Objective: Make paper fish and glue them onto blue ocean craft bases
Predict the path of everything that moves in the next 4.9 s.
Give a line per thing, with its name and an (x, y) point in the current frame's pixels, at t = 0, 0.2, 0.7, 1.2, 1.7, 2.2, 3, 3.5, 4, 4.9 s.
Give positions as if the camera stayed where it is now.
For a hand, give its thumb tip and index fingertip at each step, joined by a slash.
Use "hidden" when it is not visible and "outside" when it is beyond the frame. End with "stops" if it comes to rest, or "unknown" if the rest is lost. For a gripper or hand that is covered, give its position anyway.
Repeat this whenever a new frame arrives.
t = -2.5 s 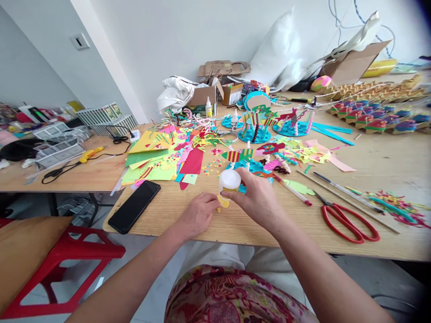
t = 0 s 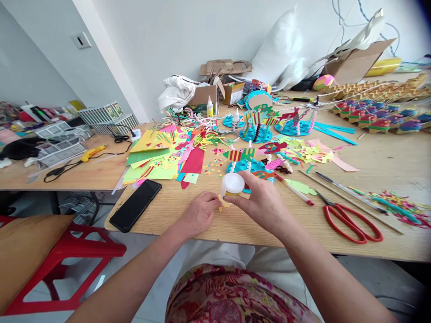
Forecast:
white glue bottle with yellow label: (232, 185) (233, 183) (252, 180) (291, 180) (307, 190) (307, 220) (335, 176) (346, 161) (349, 158) (349, 158)
left hand: (209, 209)/(225, 207) (209, 210)/(225, 207) (208, 209)/(225, 208) (208, 205)/(223, 206) (221, 207)/(229, 205) (324, 238)/(303, 204) (264, 222)/(278, 218) (185, 201)/(183, 197) (214, 203)/(218, 194) (215, 204)/(218, 198)
right hand: (225, 195)/(233, 185) (227, 192)/(235, 183) (239, 188)/(250, 177) (297, 179)/(292, 170) (328, 188)/(321, 181) (330, 225)/(299, 210) unknown

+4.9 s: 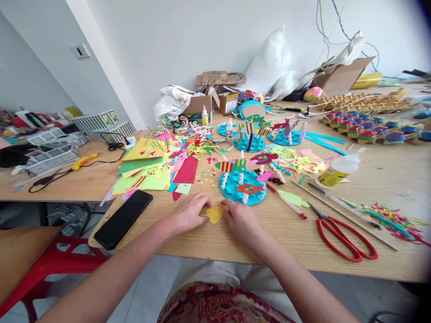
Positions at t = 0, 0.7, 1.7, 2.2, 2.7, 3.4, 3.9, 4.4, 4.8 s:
yellow polka-dot paper fish: (215, 214) (221, 222) (261, 235) (259, 225) (221, 209) (177, 189) (153, 134) (221, 142) (222, 146)
left hand: (206, 217)/(210, 210) (202, 223)/(212, 222) (228, 231)/(241, 238) (210, 215)/(222, 212) (202, 218)/(215, 213) (166, 186)/(171, 186) (151, 140)/(145, 136) (212, 141)/(215, 142) (215, 146)/(219, 147)
right hand: (229, 212)/(220, 206) (245, 232)/(233, 228) (270, 243)/(263, 246) (269, 229)/(267, 240) (229, 224)/(229, 227) (205, 274)/(206, 271) unknown

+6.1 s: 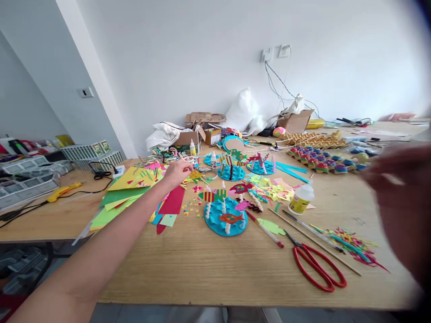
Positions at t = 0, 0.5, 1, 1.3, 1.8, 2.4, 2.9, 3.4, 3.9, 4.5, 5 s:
yellow polka-dot paper fish: (195, 176) (190, 174) (198, 176) (205, 171) (204, 177) (207, 185) stops
left hand: (188, 172)/(192, 173) (184, 171)/(188, 171) (194, 170)/(198, 172) (201, 171)/(205, 172) (200, 174)/(205, 167) (203, 185)/(205, 181) (208, 190)/(209, 185) (209, 190)/(209, 186) (213, 189)/(210, 188) (212, 190)/(211, 188) (213, 190)/(209, 184)

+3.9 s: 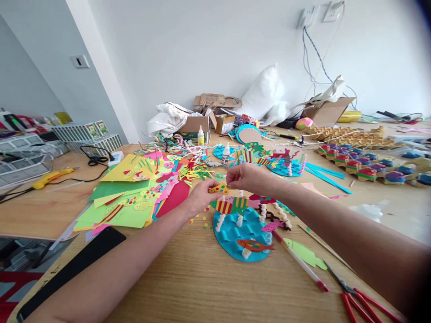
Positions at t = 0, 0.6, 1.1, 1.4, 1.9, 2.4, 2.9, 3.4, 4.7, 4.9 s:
left hand: (227, 194)/(223, 192) (226, 195)/(224, 191) (227, 196)/(221, 187) (228, 194)/(224, 190) (229, 195)/(225, 192) (227, 196)/(225, 185) (229, 193)/(226, 191) (225, 194)/(226, 185) (216, 189)/(223, 177) (214, 185)/(223, 175)

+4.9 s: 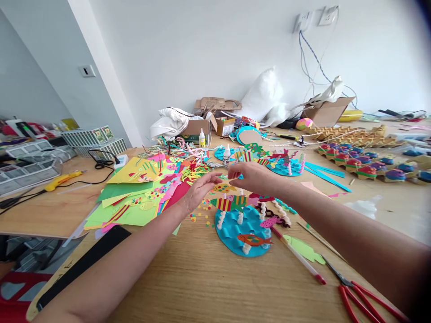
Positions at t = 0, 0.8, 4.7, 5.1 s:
pale yellow paper cutout: hidden hidden (138, 178) (190, 243)
left hand: (215, 184)/(223, 175) (182, 179)/(191, 172) (153, 185)/(150, 183) (192, 238)/(194, 232)
right hand: (232, 181)/(230, 182) (300, 199)/(283, 193) unknown

